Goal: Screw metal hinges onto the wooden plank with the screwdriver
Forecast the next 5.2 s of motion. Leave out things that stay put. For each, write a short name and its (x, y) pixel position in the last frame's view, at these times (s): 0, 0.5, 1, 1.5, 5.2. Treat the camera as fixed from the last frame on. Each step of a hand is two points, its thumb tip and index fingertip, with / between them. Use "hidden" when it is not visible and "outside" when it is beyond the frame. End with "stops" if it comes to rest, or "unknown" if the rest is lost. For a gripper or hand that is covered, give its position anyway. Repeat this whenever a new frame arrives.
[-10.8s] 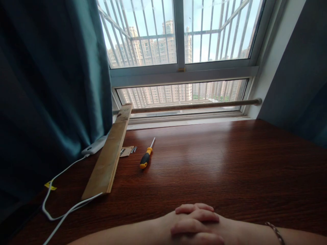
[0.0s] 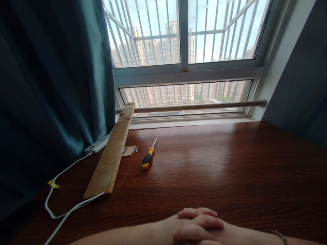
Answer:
left hand: (193, 207)/(180, 206) (195, 205)/(186, 204) (195, 206)/(183, 205) (193, 208)/(175, 217) (195, 205)/(185, 204)
right hand: (200, 226)/(181, 235) (199, 225)/outside (198, 228)/outside (199, 231)/outside (199, 222)/(185, 224)

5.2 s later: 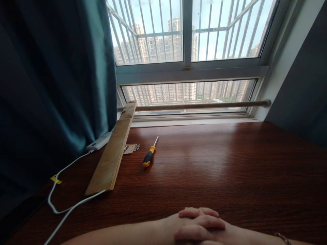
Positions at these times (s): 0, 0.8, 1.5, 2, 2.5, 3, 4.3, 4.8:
long wooden plank: (114, 148) (114, 148) (114, 149) (115, 149) (117, 148) (159, 154) hidden (209, 154)
yellow and black screwdriver: (151, 152) (151, 152) (149, 153) (146, 152) (158, 148) (174, 144) (220, 146) (220, 146)
left hand: (197, 205)/(186, 204) (204, 208)/(206, 189) (119, 133)/(112, 133) unknown
right hand: (200, 222)/(186, 223) (197, 235)/(181, 215) (145, 154)/(151, 155) (144, 152)/(147, 153) unknown

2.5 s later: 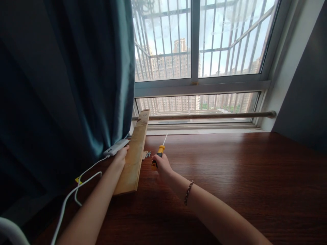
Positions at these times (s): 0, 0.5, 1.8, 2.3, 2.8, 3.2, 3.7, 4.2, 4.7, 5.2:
long wooden plank: (134, 153) (173, 159) hidden (219, 160) (216, 160) stops
yellow and black screwdriver: (171, 154) (187, 150) (230, 153) (229, 153) (241, 150) (246, 165) (250, 166) stops
small square wooden piece: (145, 155) (145, 155) (145, 155) (145, 155) (145, 155) (143, 155) (142, 155) (148, 151) (189, 149) (203, 140)
silver metal hinge: (139, 155) (139, 155) (139, 155) (139, 155) (139, 155) (139, 155) (139, 155) (145, 150) (184, 149) (198, 141)
left hand: (131, 144)/(135, 146) (168, 150)/(173, 154) unknown

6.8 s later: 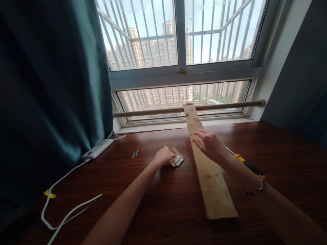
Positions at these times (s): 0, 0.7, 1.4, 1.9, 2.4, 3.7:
small square wooden piece: (174, 156) (165, 163) stops
silver metal hinge: (178, 161) (178, 170) stops
bunch of metal screws: (135, 154) (133, 156) (153, 145) (185, 152) (189, 150) (193, 152)
left hand: (177, 155)/(172, 155) (140, 154)/(135, 154) (154, 147)/(153, 149) (188, 154)/(187, 155) (190, 149)/(189, 149) (196, 153)/(197, 153)
right hand: (194, 139)/(193, 136) (180, 202)/(173, 199) (176, 166)/(174, 166) (185, 148)/(184, 149) (187, 146)/(184, 145) (190, 149)/(189, 148)

